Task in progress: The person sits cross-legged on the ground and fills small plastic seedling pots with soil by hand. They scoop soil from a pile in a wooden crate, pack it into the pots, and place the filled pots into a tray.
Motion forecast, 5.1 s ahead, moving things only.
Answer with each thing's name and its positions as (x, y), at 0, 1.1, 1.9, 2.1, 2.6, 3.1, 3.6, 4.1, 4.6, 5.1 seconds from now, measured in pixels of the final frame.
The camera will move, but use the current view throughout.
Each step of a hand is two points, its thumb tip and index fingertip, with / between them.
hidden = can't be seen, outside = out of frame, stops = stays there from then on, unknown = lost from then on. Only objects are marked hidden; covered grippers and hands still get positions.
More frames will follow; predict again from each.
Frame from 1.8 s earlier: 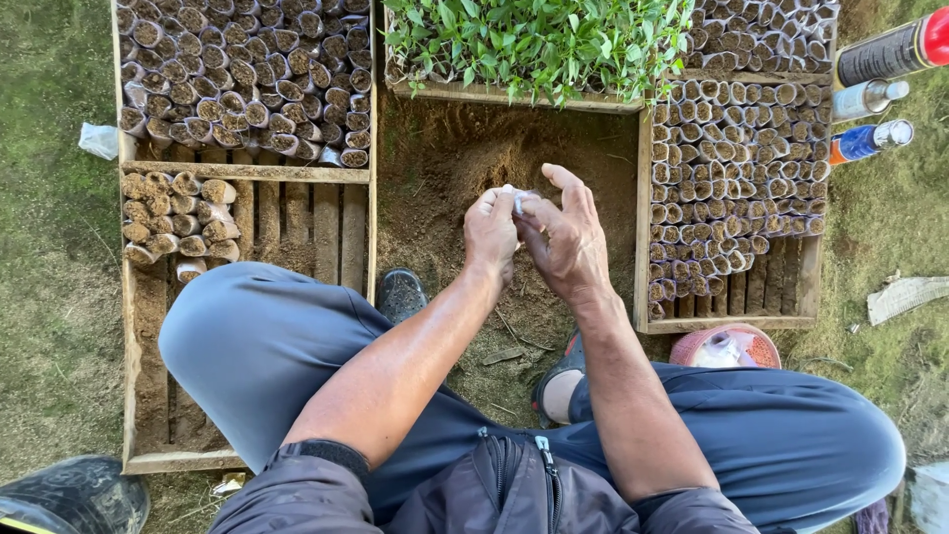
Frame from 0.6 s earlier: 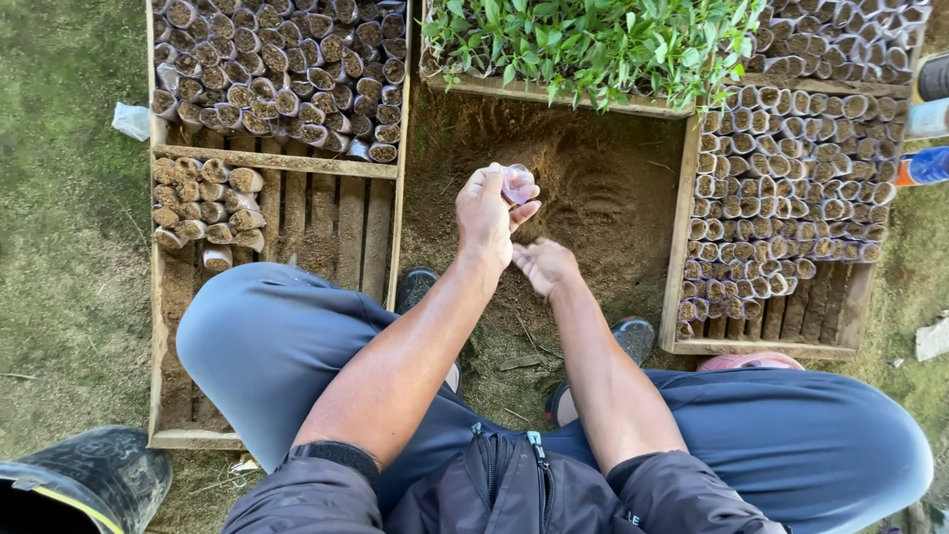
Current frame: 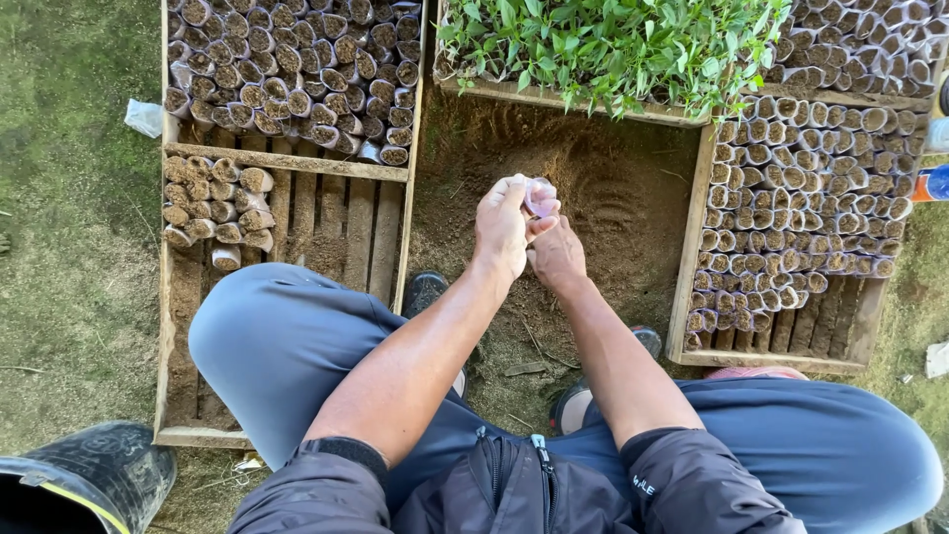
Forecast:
small translucent plastic seedling pot: (540, 197) (584, 217) (588, 214) (586, 212) (583, 216) (578, 218) (568, 216) (566, 204) (560, 203) (543, 193)
left hand: (516, 177)/(530, 186) (567, 194)/(582, 203) (572, 188)/(584, 198) (568, 186)/(583, 194) (567, 193)/(580, 200) (563, 179)/(579, 202) (529, 171)/(577, 195) (543, 173)/(577, 191) (533, 169)/(566, 188) (512, 157)/(550, 173)
right hand: (532, 253)/(538, 229) (616, 214)/(598, 203) (620, 213)/(592, 209) (629, 206)/(608, 203) (614, 202)/(603, 210) (591, 211)/(598, 221) (571, 239)/(573, 216) (565, 226)/(574, 229) (584, 207)/(575, 194) (565, 277)/(572, 271)

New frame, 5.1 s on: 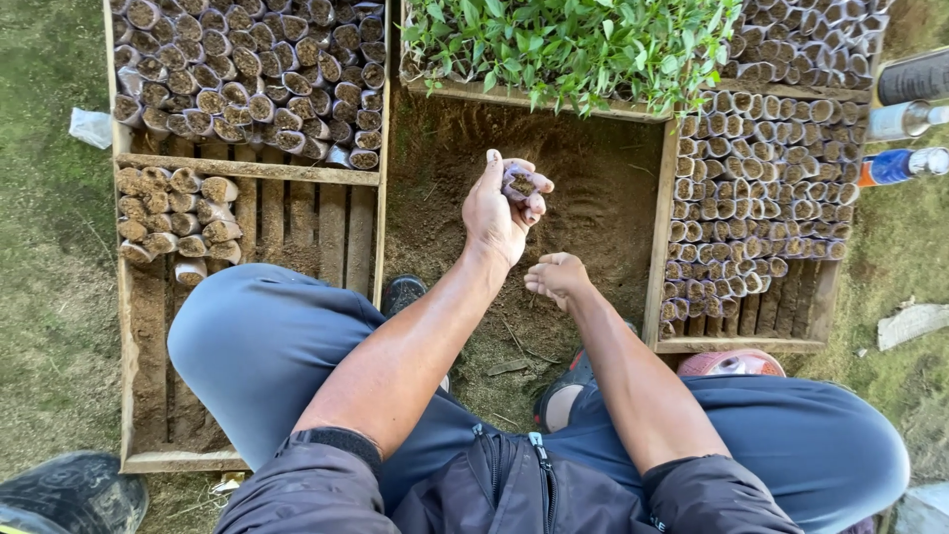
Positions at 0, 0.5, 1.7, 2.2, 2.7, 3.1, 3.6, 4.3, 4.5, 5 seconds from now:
small translucent plastic seedling pot: (517, 184) (533, 196) (553, 211) (553, 201) (559, 194) (554, 196) (551, 200) (576, 207) (573, 197) (570, 190)
left hand: (486, 150)/(523, 164) (509, 157)/(542, 177) (538, 175)/(560, 195) (537, 166)/(566, 191) (538, 165)/(567, 187) (535, 159)/(571, 183) (521, 156)/(562, 184) (560, 158)/(590, 202) (552, 166)/(574, 177) (550, 167)/(566, 179)
right hand: (540, 269)/(546, 263) (525, 248)/(524, 223) (577, 220)/(557, 209) (602, 210)/(559, 205) (566, 212)/(563, 213) (572, 199)/(571, 209) (558, 216)/(563, 207) (596, 198)/(590, 201) (611, 192)/(596, 198) (590, 200)/(579, 202)

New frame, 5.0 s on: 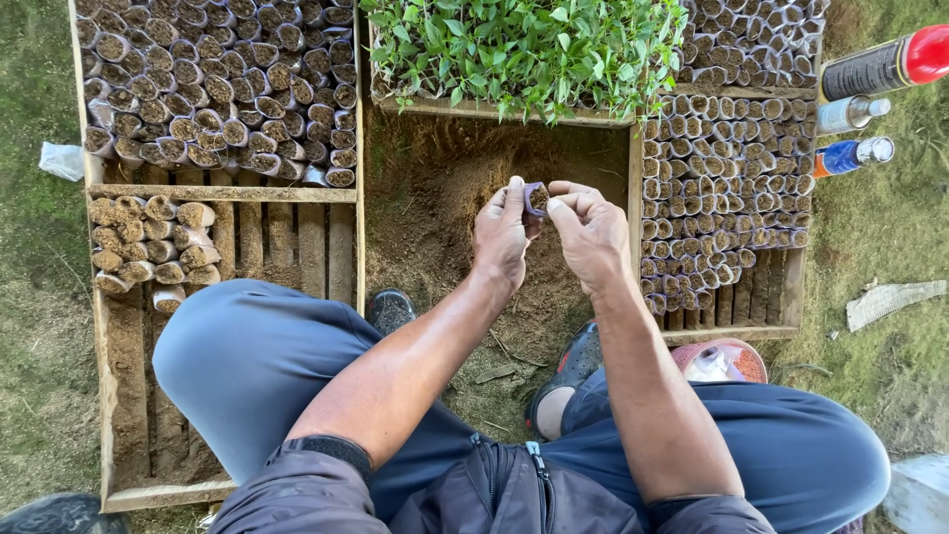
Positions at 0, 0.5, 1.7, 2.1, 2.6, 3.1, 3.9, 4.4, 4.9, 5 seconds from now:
left hand: (515, 181)/(532, 192) (525, 177)/(542, 195) (502, 179)/(529, 196) (491, 179)/(531, 202) (496, 174)/(536, 206) (491, 179)/(535, 192) (478, 171)/(527, 191) (481, 170)/(532, 192) (489, 179)/(521, 191) (498, 182)/(523, 194)
right hand: (553, 210)/(544, 212) (541, 209)/(546, 202) (540, 221)/(544, 228) (530, 233)/(529, 211) (526, 234)/(526, 218) (540, 210)/(538, 217) (532, 229)/(531, 221) (527, 232)/(529, 218) (528, 214)/(539, 225) (525, 222)/(533, 230)

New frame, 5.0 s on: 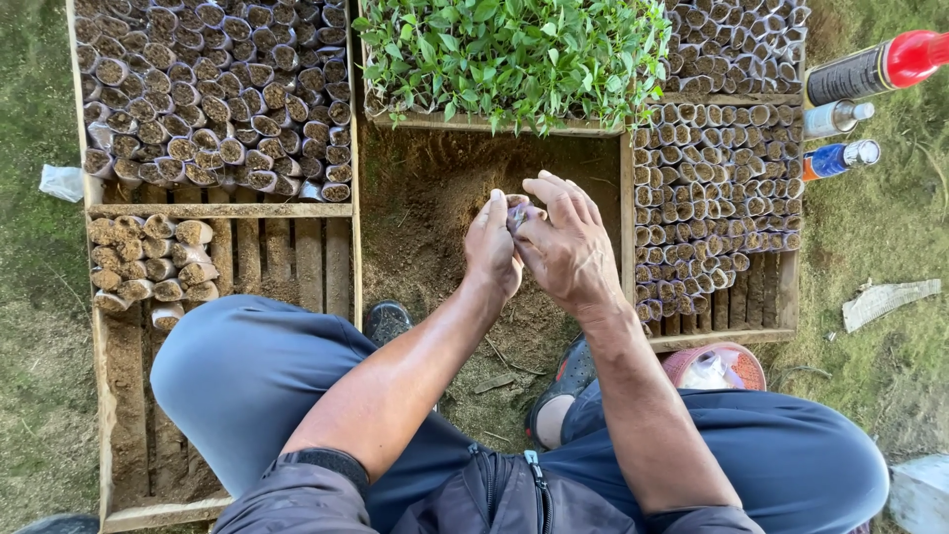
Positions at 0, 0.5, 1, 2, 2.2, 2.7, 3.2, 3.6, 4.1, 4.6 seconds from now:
small translucent plastic seedling pot: (520, 218) (495, 211) (480, 199) (489, 216) (497, 218) (520, 224) (522, 222) (523, 220) (514, 220) (519, 212)
left hand: (491, 191)/(516, 202) (461, 176)/(496, 188) (436, 167)/(475, 181) (447, 180)/(492, 197) (452, 185)/(496, 199) (479, 186)/(518, 206) (482, 188)/(524, 206) (482, 185)/(522, 205) (480, 180)/(522, 196) (496, 180)/(521, 190)
right hand: (518, 230)/(526, 238) (543, 204)/(545, 199) (488, 286)/(490, 272) (508, 253)/(509, 249) (538, 227)/(536, 215) (539, 220)/(527, 211) (538, 229)/(519, 221) (551, 218)/(525, 211) (524, 237)/(517, 218) (519, 227)/(521, 208)

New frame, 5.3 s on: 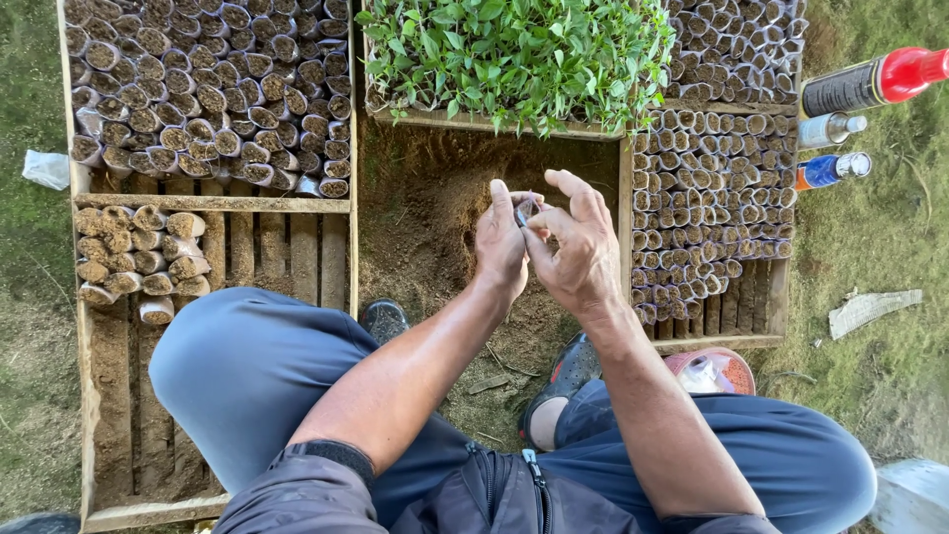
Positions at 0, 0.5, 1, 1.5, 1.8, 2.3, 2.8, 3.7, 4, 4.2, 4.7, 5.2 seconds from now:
small translucent plastic seedling pot: (525, 215) (518, 218) (519, 216) (513, 212) (490, 204) (495, 212) (504, 216) (520, 225) (519, 222) (520, 225) (524, 219) (503, 203)
left hand: (491, 183)/(535, 201) (469, 183)/(536, 201) (472, 178)/(525, 195) (469, 173)/(515, 190) (444, 171)/(490, 182) (455, 175)/(500, 190) (462, 180)/(505, 195) (491, 183)/(531, 200) (489, 181)/(533, 197) (489, 179)/(535, 196) (500, 181)/(527, 193) (473, 170)/(501, 180)
right hand: (529, 223)/(530, 231) (532, 229)/(539, 235) (523, 236)/(524, 218) (552, 201)/(556, 193) (535, 268)/(531, 262) (484, 262)/(495, 255) (547, 237)/(541, 227) (551, 222)/(532, 227) (535, 237)/(524, 228) (529, 239)/(519, 218) (527, 228)/(531, 220) (555, 208)/(559, 195)

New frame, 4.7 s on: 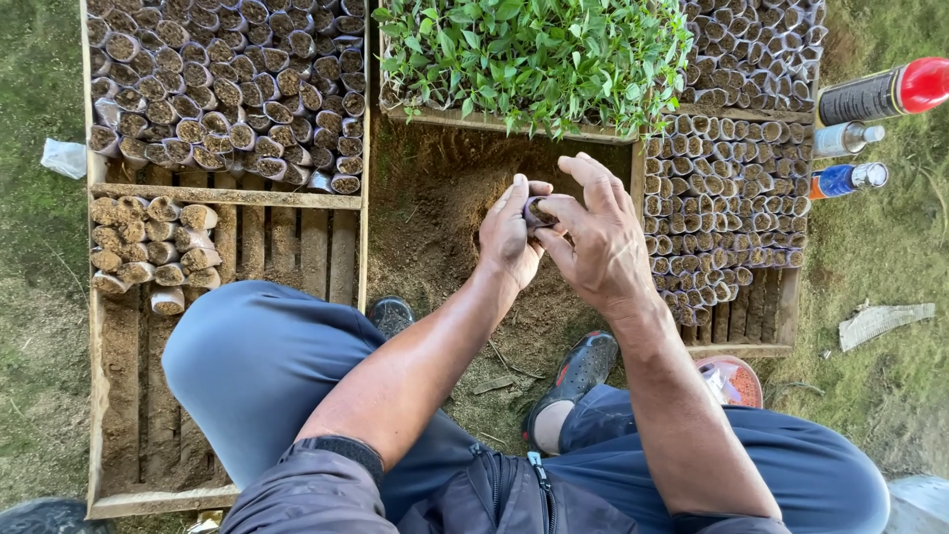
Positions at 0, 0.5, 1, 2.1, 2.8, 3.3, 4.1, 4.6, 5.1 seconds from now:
small translucent plastic seedling pot: (537, 214) (516, 198) (512, 200) (525, 213) (525, 208) (505, 197) (508, 206) (520, 213) (532, 197)
left hand: (513, 175)/(540, 188) (487, 163)/(515, 174) (482, 164)/(509, 173) (504, 174)/(528, 187) (500, 168)/(531, 178) (479, 159)/(505, 167) (476, 167)/(505, 177) (498, 173)/(521, 182) (492, 159)/(531, 159)
right hand: (540, 222)/(545, 214) (568, 203)/(572, 190) (511, 246)/(519, 236) (550, 212)/(526, 208) (565, 206)/(525, 215) (525, 270)/(523, 258) (541, 232)/(536, 224) (541, 214)/(515, 203) (540, 216)/(552, 191)

